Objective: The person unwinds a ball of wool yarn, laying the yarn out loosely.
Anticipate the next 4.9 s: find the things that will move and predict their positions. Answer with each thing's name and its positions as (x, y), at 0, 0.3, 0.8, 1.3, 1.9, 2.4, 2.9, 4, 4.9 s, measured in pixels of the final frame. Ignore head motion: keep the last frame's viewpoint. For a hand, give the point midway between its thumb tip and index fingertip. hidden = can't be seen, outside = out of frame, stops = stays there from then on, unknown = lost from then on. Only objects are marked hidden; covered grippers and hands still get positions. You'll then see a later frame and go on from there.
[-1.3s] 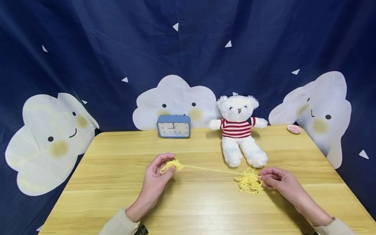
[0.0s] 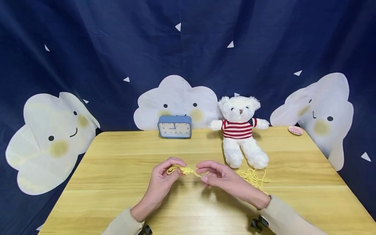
yellow wool yarn: (185, 170) (182, 168) (176, 166) (174, 166) (167, 165) (171, 166) (174, 166) (180, 168) (181, 175)
left hand: (182, 170) (180, 168) (174, 164) (172, 163) (170, 163) (172, 164) (175, 165) (181, 167) (176, 168)
right hand: (200, 174) (206, 177) (235, 171) (255, 170) (289, 165) (267, 176) (260, 175) (191, 170) (227, 158)

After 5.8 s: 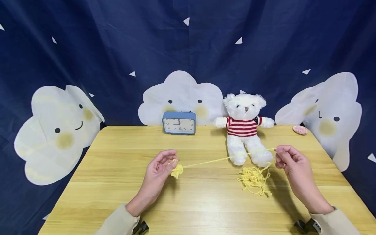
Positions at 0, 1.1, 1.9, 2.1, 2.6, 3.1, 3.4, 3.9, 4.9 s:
yellow wool yarn: (177, 170) (171, 161) (167, 161) (169, 161) (171, 160) (179, 166) (181, 170) (180, 168) (172, 165)
left hand: (175, 159) (167, 164) (167, 159) (169, 159) (172, 158) (180, 168) (183, 171) (181, 167) (169, 161)
right hand: (276, 152) (290, 156) (281, 169) (275, 174) (267, 172) (221, 170) (201, 170) (208, 169) (276, 158)

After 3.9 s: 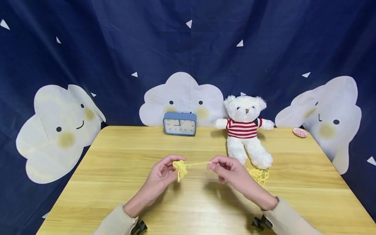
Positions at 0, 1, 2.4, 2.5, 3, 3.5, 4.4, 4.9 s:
yellow wool yarn: (180, 168) (173, 165) (184, 166) (184, 166) (182, 167) (182, 166) (180, 166) (175, 170)
left hand: (182, 167) (170, 161) (179, 165) (179, 165) (178, 162) (180, 163) (177, 163) (175, 163)
right hand: (208, 169) (276, 159) (254, 176) (249, 174) (210, 170) (202, 173) (240, 160) (259, 160)

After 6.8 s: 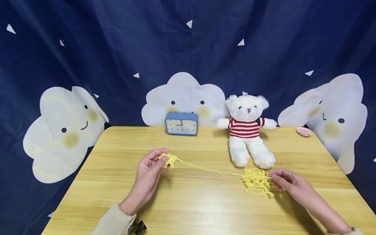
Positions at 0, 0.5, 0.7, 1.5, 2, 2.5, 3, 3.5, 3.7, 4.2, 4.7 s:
yellow wool yarn: (170, 160) (177, 163) (182, 166) (187, 169) (184, 169) (176, 165) (166, 161) (166, 160) (165, 161) (167, 161) (170, 161)
left hand: (167, 155) (175, 159) (180, 162) (186, 165) (182, 167) (174, 162) (166, 160) (163, 158) (163, 157) (165, 157) (167, 157)
right hand: (271, 177) (248, 171) (228, 171) (207, 177) (220, 169) (243, 160) (274, 160) (301, 165) (307, 166) (292, 169) (269, 172)

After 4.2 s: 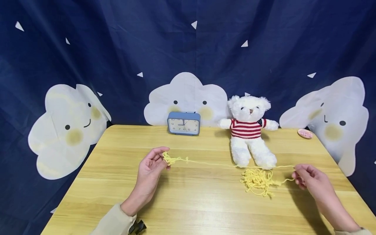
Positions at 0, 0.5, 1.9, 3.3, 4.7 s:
yellow wool yarn: (170, 159) (173, 160) (180, 162) (173, 165) (175, 162)
left hand: (167, 156) (170, 156) (176, 157) (173, 159) (171, 158)
right hand: (294, 170) (271, 173) (192, 168) (257, 160) (294, 158)

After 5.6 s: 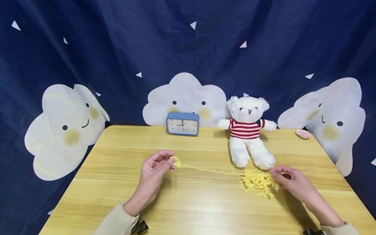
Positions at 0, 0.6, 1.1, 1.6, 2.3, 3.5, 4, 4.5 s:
yellow wool yarn: (177, 163) (181, 163) (181, 166) (180, 164) (178, 162) (187, 161) (189, 165) (190, 164)
left hand: (173, 158) (177, 159) (175, 160) (171, 157) (165, 156) (174, 157) (176, 157) (180, 158)
right hand: (271, 174) (226, 171) (218, 182) (239, 178) (268, 177) (270, 176) (256, 167) (212, 175)

